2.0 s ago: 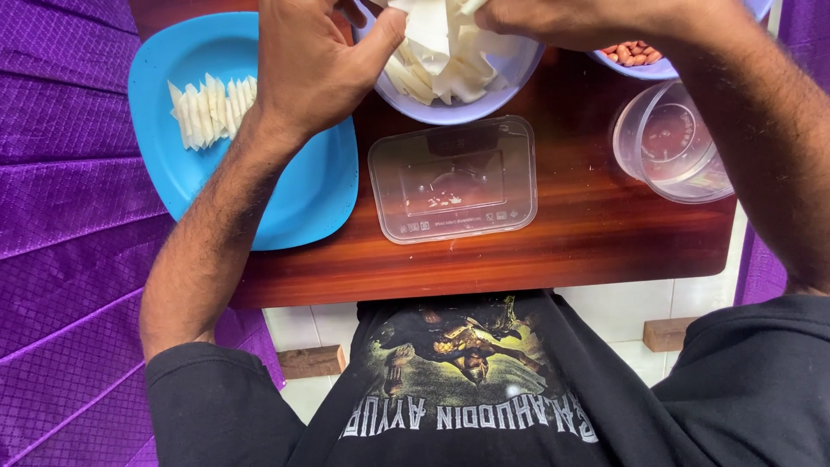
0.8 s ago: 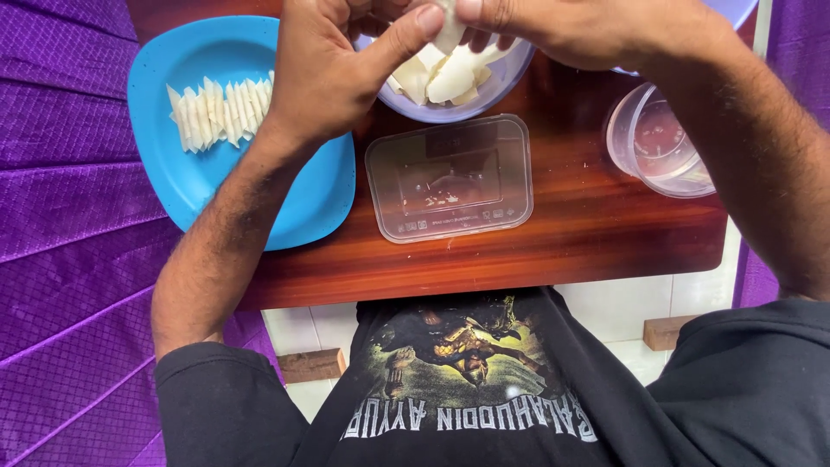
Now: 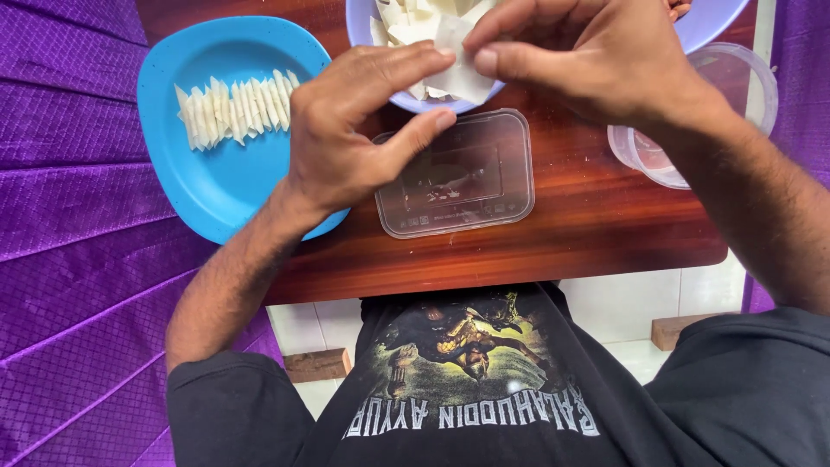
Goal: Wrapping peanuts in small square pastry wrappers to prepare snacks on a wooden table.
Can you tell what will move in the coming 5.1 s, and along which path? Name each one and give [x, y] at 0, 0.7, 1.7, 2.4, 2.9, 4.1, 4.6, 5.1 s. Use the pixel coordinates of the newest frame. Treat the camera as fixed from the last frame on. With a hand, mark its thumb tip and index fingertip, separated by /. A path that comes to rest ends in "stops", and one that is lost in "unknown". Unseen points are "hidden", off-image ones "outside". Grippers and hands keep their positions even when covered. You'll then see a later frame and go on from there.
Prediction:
small square white pastry wrapper: [462, 62] [444, 111] [447, 145] [443, 164] [445, 170] [459, 161] [459, 168] [456, 175]
left hand: [451, 104]/[442, 58] [455, 114]/[426, 44] [448, 148]/[425, 100] [459, 165]/[456, 148] [449, 168]/[446, 152] [460, 161]/[466, 161] [469, 156]/[472, 162] outside
right hand: [483, 53]/[472, 46] [465, 110]/[461, 107] [461, 155]/[468, 139] [463, 147]/[461, 149] [472, 170]/[469, 157] [515, 172]/[499, 155] [624, 8]/outside outside

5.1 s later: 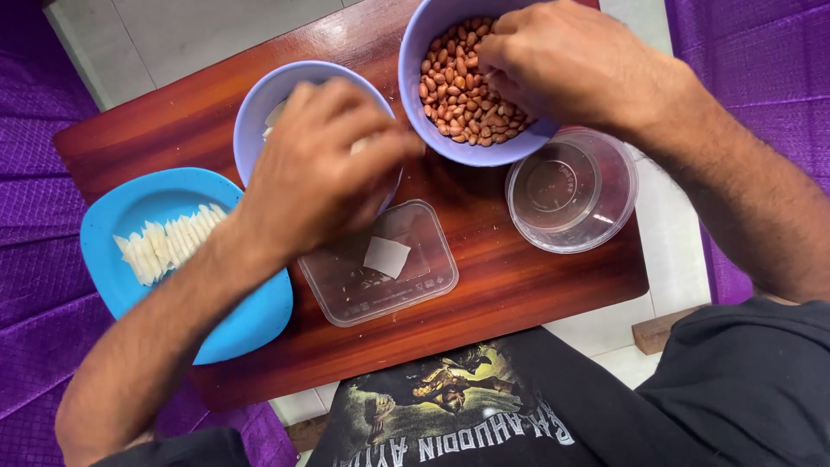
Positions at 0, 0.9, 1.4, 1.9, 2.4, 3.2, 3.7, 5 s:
left hand: [399, 148]/[415, 143] [460, 61]/[448, 59] [443, 69]/[438, 76] [445, 78]/[448, 79] [443, 77]/[446, 79] [453, 84]/[453, 86] [443, 63]/[450, 70] [451, 68]/[451, 70]
right hand: [498, 73]/[514, 72] [526, 54]/[505, 55] [519, 64]/[523, 66] [499, 69]/[502, 64] [504, 68]/[500, 65] [520, 64]/[504, 54] [494, 64]/[499, 76] [489, 103]/[494, 88]

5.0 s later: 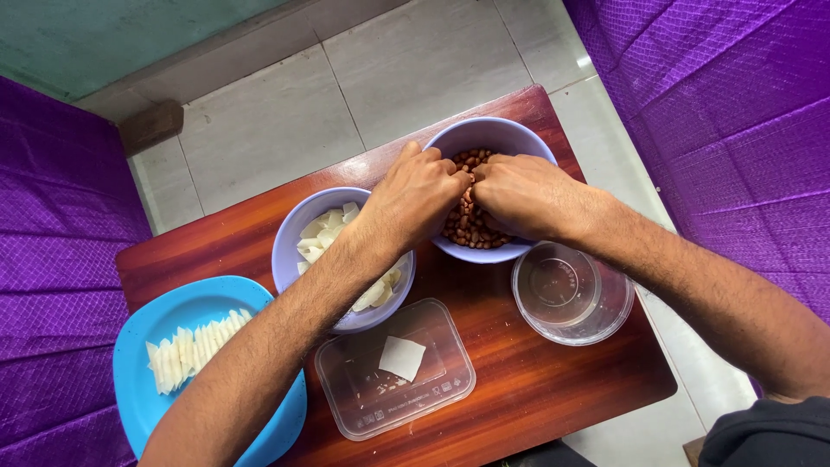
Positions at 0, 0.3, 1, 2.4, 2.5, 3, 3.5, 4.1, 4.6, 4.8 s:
left hand: [454, 187]/[454, 189] [453, 187]/[453, 189] [454, 187]/[453, 189] [460, 192]/[458, 186] [452, 192]/[449, 186] [386, 352]/[376, 348] [395, 374]/[392, 367] [397, 378]/[395, 373] stops
right hand: [489, 213]/[492, 202] [503, 190]/[495, 186] [501, 174]/[495, 175] [483, 198]/[479, 191] [491, 197]/[488, 197] [417, 341]/[392, 327] [411, 369]/[401, 371] [412, 372]/[402, 372] [410, 378]/[405, 377] [405, 379]/[404, 373]

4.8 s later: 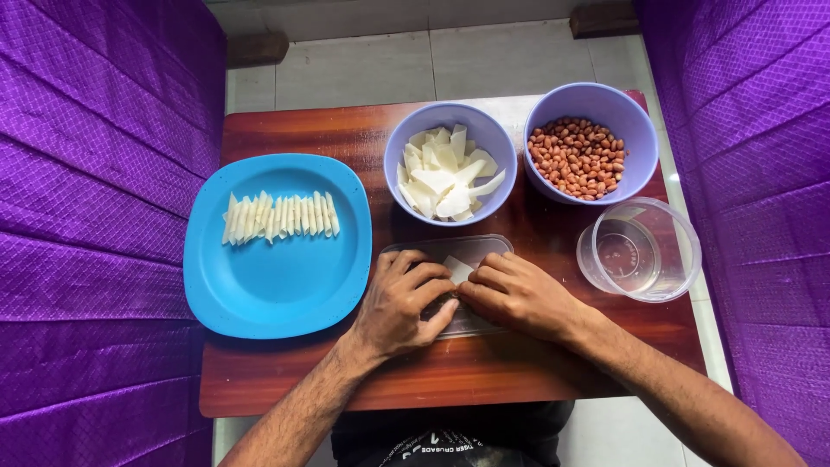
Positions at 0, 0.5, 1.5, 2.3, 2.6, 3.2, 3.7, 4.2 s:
left hand: [456, 299]/[452, 291] [457, 289]/[452, 290] [455, 287]/[450, 290] [456, 282]/[453, 283] [454, 282]/[451, 282] [454, 279]/[450, 275] stops
right hand: [465, 294]/[463, 292] [467, 290]/[460, 286] [466, 284]/[461, 286] [462, 286]/[460, 279] [460, 286]/[460, 279] [463, 282]/[462, 276] [466, 278]/[461, 272] [462, 280]/[456, 270]

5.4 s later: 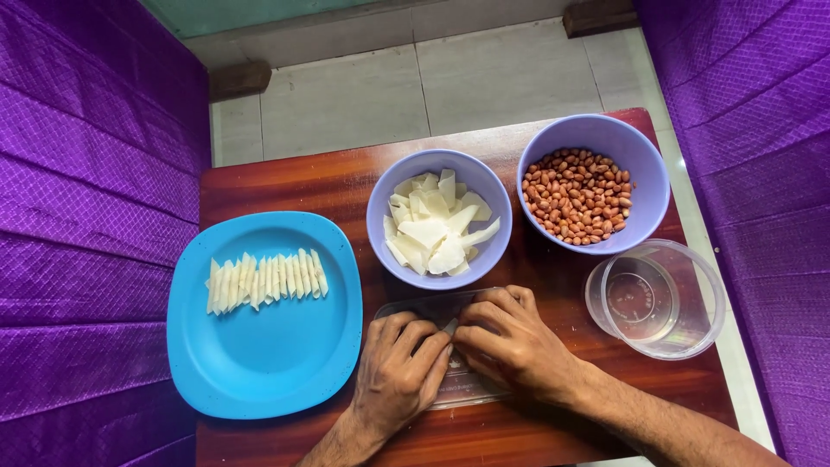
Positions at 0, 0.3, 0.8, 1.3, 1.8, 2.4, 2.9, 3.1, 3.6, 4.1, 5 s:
small square white pastry wrapper: [450, 328] [451, 329] [451, 338] [450, 337] [445, 346] [452, 336] [459, 319] [458, 321] [457, 320] [458, 329] [448, 320]
left hand: [448, 342]/[444, 336] [448, 340]/[444, 334] [448, 340]/[444, 335] [447, 342]/[443, 336] [450, 349]/[444, 330] [466, 350]/[456, 320] [461, 331]/[460, 326] [455, 330]/[454, 325] [458, 327]/[451, 321] [460, 344]/[461, 336] [453, 331]/[447, 323]
right hand: [460, 344]/[461, 337] [458, 341]/[459, 333] [465, 342]/[458, 334] [461, 338]/[455, 331] [458, 341]/[455, 336] [465, 342]/[467, 334] [468, 325]/[467, 326] [465, 327]/[458, 322] [466, 326]/[457, 324] [464, 341]/[470, 322] [479, 341]/[471, 317]

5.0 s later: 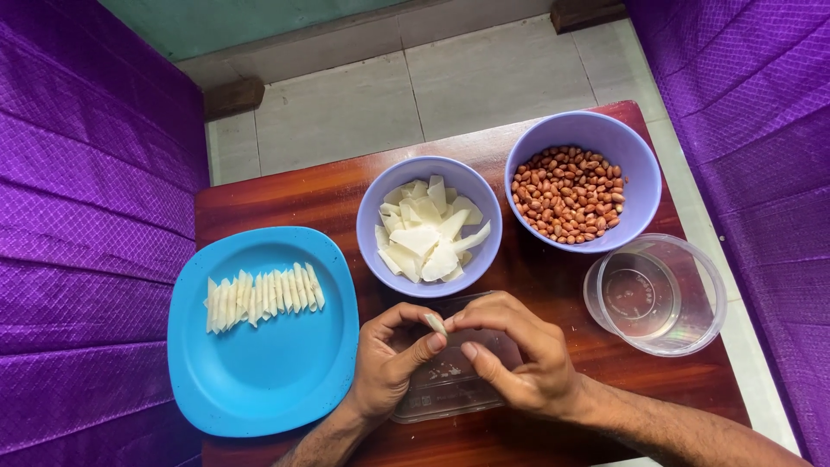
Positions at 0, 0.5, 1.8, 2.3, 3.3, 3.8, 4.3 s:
small square white pastry wrapper: [437, 326] [427, 323] [441, 340] [446, 345] [454, 332] [435, 347] [439, 345]
left hand: [445, 337]/[439, 329] [439, 335]/[440, 322] [448, 335]/[437, 327] [453, 339]/[445, 337] [444, 332]/[441, 323] [436, 354]/[433, 337] [429, 342]/[430, 334]
right hand: [466, 347]/[458, 323] [463, 369]/[455, 331] [454, 347]/[454, 336] [455, 349]/[456, 338] [453, 343]/[444, 324] [456, 353]/[442, 343] [452, 354]/[445, 343]

